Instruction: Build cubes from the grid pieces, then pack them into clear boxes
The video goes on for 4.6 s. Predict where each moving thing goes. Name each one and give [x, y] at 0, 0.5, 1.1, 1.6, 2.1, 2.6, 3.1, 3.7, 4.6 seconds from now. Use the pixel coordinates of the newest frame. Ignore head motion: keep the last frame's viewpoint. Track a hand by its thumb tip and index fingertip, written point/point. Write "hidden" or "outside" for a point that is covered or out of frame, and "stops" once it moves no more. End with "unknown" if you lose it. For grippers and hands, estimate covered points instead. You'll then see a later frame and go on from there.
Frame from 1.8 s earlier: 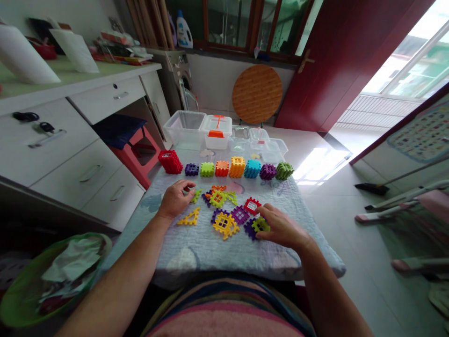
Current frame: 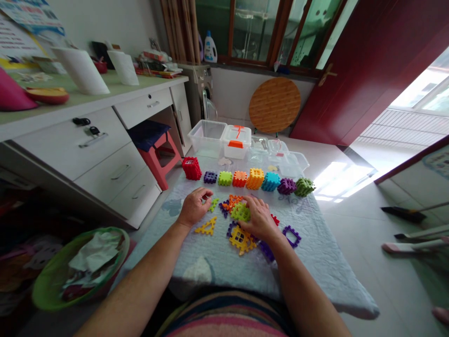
lime green square grid pieces: [241, 213] [238, 213] [238, 214] [234, 208] [235, 215] [231, 196] [226, 174] stops
left hand: [209, 199]/[212, 197] [209, 198]/[212, 197] [210, 199]/[213, 197] [216, 203]/[218, 196] [231, 225]/[243, 207] [229, 205]/[233, 190] [225, 182]/[226, 171] [225, 185]/[227, 174] [234, 212]/[237, 205]
right hand: [241, 221]/[242, 200] [237, 221]/[237, 198] [237, 220]/[236, 199] [235, 209]/[237, 200] [237, 211]/[239, 201] [250, 203]/[252, 195] [297, 209]/[297, 205] [296, 210]/[294, 208] [295, 211]/[291, 208]

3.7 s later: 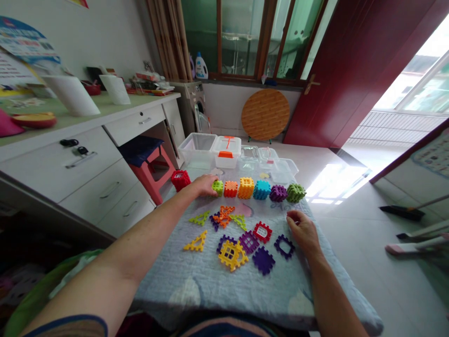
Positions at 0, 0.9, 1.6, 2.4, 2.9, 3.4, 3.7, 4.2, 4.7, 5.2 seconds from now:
orange triangle grid pieces: [224, 216] [227, 215] [220, 219] [221, 220] [216, 211] [216, 212] [215, 213] [215, 211] [217, 197] [231, 186]
left hand: [216, 196]/[218, 184] [225, 224]/[228, 216] [215, 211]/[217, 202] [218, 227]/[222, 220] [207, 209]/[217, 206] [205, 207]/[211, 209] [206, 209]/[212, 212] [206, 209]/[210, 211] [210, 202]/[213, 199] [223, 191]/[223, 191]

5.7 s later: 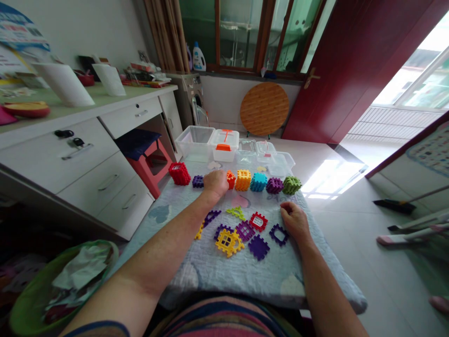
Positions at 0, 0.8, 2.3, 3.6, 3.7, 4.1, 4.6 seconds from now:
yellow square window piece: [226, 241] [226, 241] [226, 241] [244, 173] stops
left hand: [222, 181]/[223, 180] [204, 230]/[203, 211] [203, 201]/[207, 195] [198, 203]/[201, 202] [198, 203]/[201, 202] [201, 206]/[202, 202] [197, 202]/[198, 199]
right hand: [283, 210]/[280, 207] [282, 210]/[280, 207] [278, 208]/[276, 206] [245, 180]/[241, 170] [245, 180]/[242, 169] [269, 199]/[269, 197] [274, 217]/[272, 216]

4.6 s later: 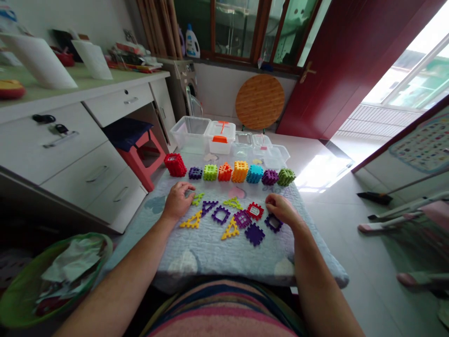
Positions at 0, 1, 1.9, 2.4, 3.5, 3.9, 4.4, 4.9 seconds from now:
dark purple square frame piece: [274, 222] [274, 222] [269, 210] [279, 205] hidden hidden hidden hidden
dark purple solid square piece: [255, 234] [254, 234] [259, 230] [259, 230] [259, 229] [245, 217] [221, 214] [223, 215]
left hand: [194, 193]/[195, 190] [198, 195]/[197, 193] [197, 195]/[197, 194] [197, 195]/[197, 193] [198, 195]/[197, 193] [198, 195]/[197, 194] [197, 194]/[197, 191] [219, 223]/[225, 208]
right hand: [269, 207]/[267, 206] [257, 241]/[259, 228] [273, 217]/[271, 207] [277, 208]/[279, 199] [263, 239]/[254, 222] [248, 226]/[242, 212] [222, 220]/[219, 201] [262, 196]/[262, 190]

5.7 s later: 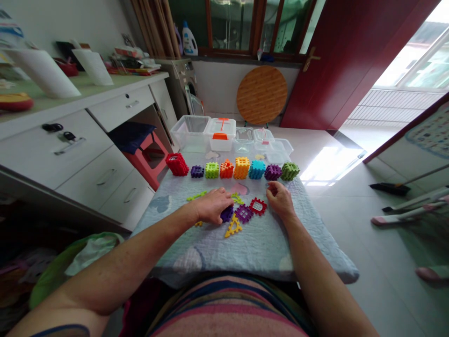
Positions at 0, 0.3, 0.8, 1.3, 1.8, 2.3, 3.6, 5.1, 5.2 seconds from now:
dark purple solid square piece: [227, 213] [227, 211] [221, 202] [199, 163] [200, 168] [200, 168] [196, 167] stops
red square piece with white window: [257, 206] [257, 206] [257, 206] [257, 206] [257, 206] [257, 206] [257, 206] [261, 196] [259, 195]
left hand: [221, 219]/[229, 212] [222, 220]/[233, 208] [219, 211]/[228, 196] [194, 169]/[198, 163] [195, 174]/[199, 170] [194, 174]/[200, 165] [198, 193]/[200, 190] stops
right hand: [268, 191]/[266, 185] [268, 192]/[266, 186] [268, 192]/[266, 186] [268, 192]/[265, 186] [268, 192]/[266, 187] [268, 193]/[266, 187] [264, 195]/[263, 189] [258, 201]/[261, 193] [256, 200]/[258, 191]

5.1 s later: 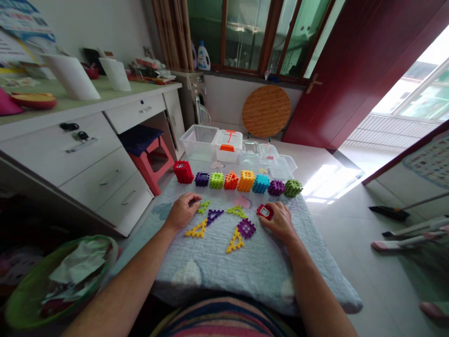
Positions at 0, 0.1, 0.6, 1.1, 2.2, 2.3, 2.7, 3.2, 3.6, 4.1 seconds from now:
red square piece with white window: [265, 212] [263, 210] [248, 210] [249, 210] [182, 162] stops
violet square window piece: [246, 228] [246, 228] [246, 228] [246, 228] [246, 228] [246, 228] [246, 228] [248, 220] [269, 207] [264, 212]
left hand: [199, 203]/[201, 200] [200, 203]/[202, 200] [245, 220]/[250, 207] [246, 214]/[251, 207] [179, 171]/[188, 161] [179, 172]/[189, 161] [181, 171]/[189, 157] [203, 204]/[206, 193] [199, 199]/[200, 196] [199, 200]/[200, 197]
right hand: [261, 216]/[264, 208] [259, 215]/[262, 206] [263, 206]/[264, 199] [266, 207]/[265, 203] [266, 208]/[264, 203] [266, 208]/[264, 203] [261, 211]/[260, 205] [249, 228]/[246, 210] [266, 211]/[266, 209] [263, 218]/[264, 207]

